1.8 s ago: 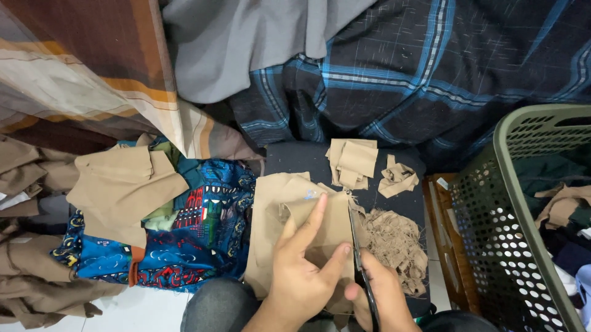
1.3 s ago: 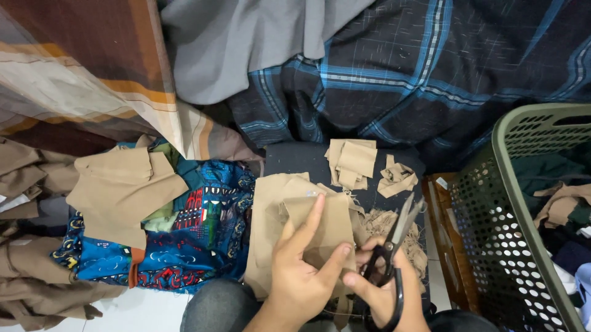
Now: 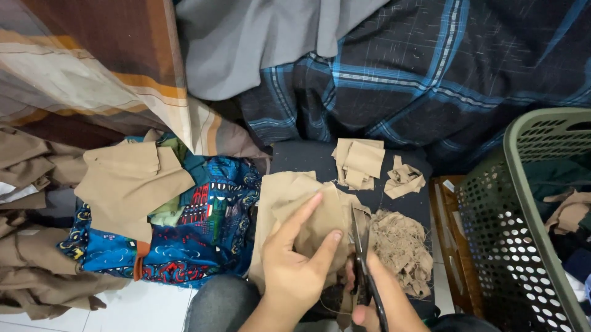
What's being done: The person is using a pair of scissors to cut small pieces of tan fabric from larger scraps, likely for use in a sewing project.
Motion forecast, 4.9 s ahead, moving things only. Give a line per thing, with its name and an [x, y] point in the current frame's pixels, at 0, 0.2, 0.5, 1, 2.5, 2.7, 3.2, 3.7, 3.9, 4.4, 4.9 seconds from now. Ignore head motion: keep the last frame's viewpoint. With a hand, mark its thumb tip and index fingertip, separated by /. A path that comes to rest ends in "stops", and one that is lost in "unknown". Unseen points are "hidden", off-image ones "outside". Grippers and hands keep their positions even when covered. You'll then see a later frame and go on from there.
black-handled scissors: [362, 267] [358, 268] [358, 269] [358, 269] [358, 268] [358, 268] [372, 264] [390, 261] [381, 264] [361, 268] [359, 271]
left hand: [336, 231]/[319, 197] [337, 232]/[322, 198] [339, 234]/[323, 199] [340, 235]/[323, 200] [342, 235]/[323, 200] [343, 236]/[325, 200] [345, 236]/[327, 200] [352, 241]/[335, 203] [334, 228]/[320, 198] [336, 234]/[312, 192] [343, 237]/[321, 196]
right hand: [346, 267]/[345, 261] [344, 281]/[338, 271] [340, 290]/[344, 288] [341, 292]/[349, 290] [339, 288]/[346, 288] [330, 292]/[348, 284] [355, 273]/[349, 249] [354, 265]/[364, 242] [348, 272]/[356, 247] [342, 279]/[340, 247] [355, 298]/[341, 237]

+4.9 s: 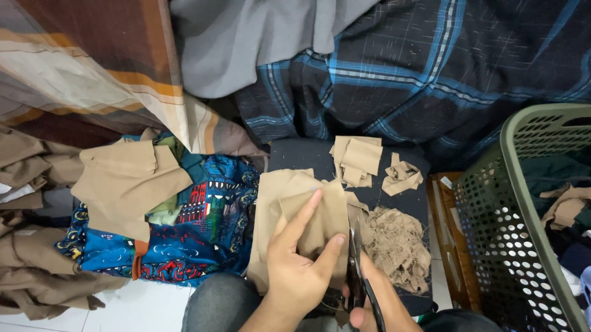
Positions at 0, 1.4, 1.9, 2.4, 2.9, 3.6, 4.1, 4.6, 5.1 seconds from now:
black-handled scissors: [356, 267] [354, 267] [355, 266] [355, 264] [355, 264] [395, 258] [382, 262] [360, 265] [357, 267]
folded tan fabric piece: [316, 231] [316, 232] [317, 231] [317, 231] [318, 231] [327, 235] [324, 241] [315, 234] [316, 234]
left hand: [341, 234]/[318, 193] [341, 234]/[318, 194] [341, 234]/[319, 192] [341, 234]/[319, 193] [341, 235]/[319, 193] [347, 241]/[329, 199] [324, 224]/[315, 198] [334, 235]/[295, 182] [341, 238]/[302, 184]
right hand: [352, 294]/[339, 234] [345, 295]/[330, 242] [334, 279]/[328, 253] [338, 284]/[330, 248] [329, 285]/[329, 254] [354, 260]/[363, 238] [352, 273]/[352, 252] [348, 292]/[331, 242] [353, 301]/[347, 250]

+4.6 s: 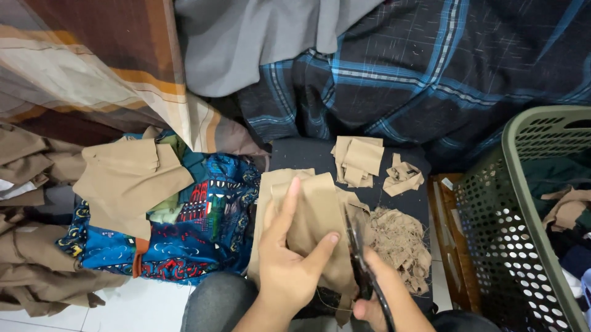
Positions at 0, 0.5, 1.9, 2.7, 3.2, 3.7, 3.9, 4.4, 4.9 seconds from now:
left hand: [335, 234]/[297, 180] [342, 237]/[304, 183] [347, 245]/[317, 184] [347, 244]/[313, 183] [347, 244]/[310, 184] [347, 244]/[309, 184] [347, 243]/[309, 184] [346, 244]/[309, 185] [343, 241]/[304, 184]
right hand: [349, 291]/[332, 241] [353, 300]/[347, 249] [361, 298]/[358, 247] [355, 294]/[350, 237] [344, 275]/[339, 245] [347, 292]/[343, 248] [347, 287]/[334, 245] [346, 286]/[335, 248] [355, 253]/[348, 266]

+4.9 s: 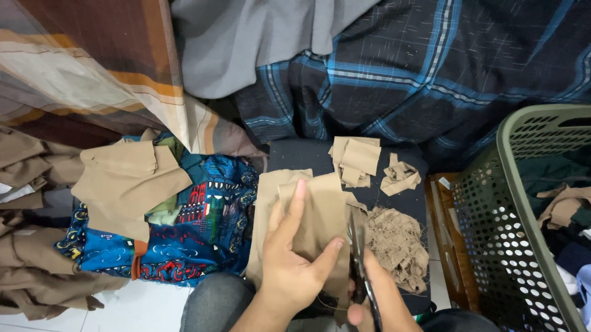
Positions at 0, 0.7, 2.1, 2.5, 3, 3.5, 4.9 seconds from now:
black-handled scissors: [359, 266] [389, 262] [381, 262] [355, 265] stops
folded tan fabric piece: [318, 234] [330, 250] [327, 254] [315, 247] stops
left hand: [340, 240]/[301, 184] [333, 237]/[322, 201] [340, 236]/[333, 207] [330, 232]/[322, 200] [332, 234]/[327, 202] [336, 244]/[336, 208] [337, 243]/[335, 205]
right hand: [353, 253]/[346, 266] [355, 275]/[361, 252] [350, 278]/[358, 222] [341, 292]/[332, 253] [351, 301]/[349, 248] [348, 302]/[350, 246] [348, 258]/[345, 275]

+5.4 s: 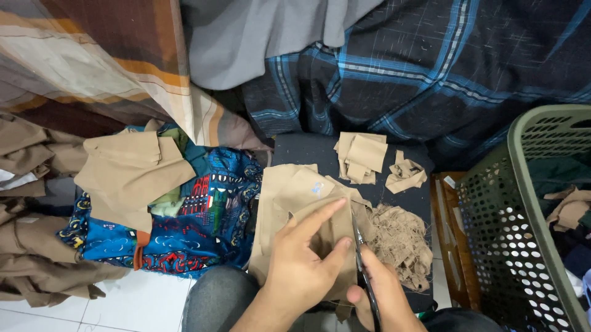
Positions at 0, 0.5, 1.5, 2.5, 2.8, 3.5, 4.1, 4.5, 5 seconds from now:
black-handled scissors: [361, 261] [361, 262] [362, 263] [373, 264] [364, 264] stops
left hand: [344, 240]/[344, 200] [345, 239]/[343, 200] [346, 239]/[343, 198] [335, 226]/[320, 195] [342, 231]/[329, 200] [346, 234]/[334, 204] stops
right hand: [344, 277]/[344, 259] [347, 283]/[341, 251] [342, 278]/[338, 253] [352, 283]/[345, 245] [349, 290]/[344, 232] [348, 289]/[350, 242] [351, 289]/[341, 244] [351, 288]/[338, 259] [345, 287]/[337, 253]

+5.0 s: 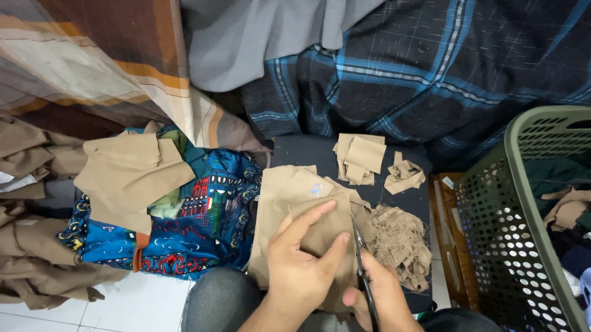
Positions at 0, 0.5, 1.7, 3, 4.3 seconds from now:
black-handled scissors: [360, 264] [388, 254] [362, 264] [358, 261] [364, 265]
folded tan fabric piece: [327, 245] [329, 241] [319, 236] [317, 235] [325, 239]
left hand: [344, 233]/[333, 204] [349, 237]/[338, 205] [341, 232]/[311, 181] [339, 234]/[306, 180] [346, 242]/[322, 185]
right hand: [344, 287]/[336, 253] [354, 270]/[362, 243] [354, 291]/[335, 232] [336, 283]/[340, 254] [359, 286]/[349, 236]

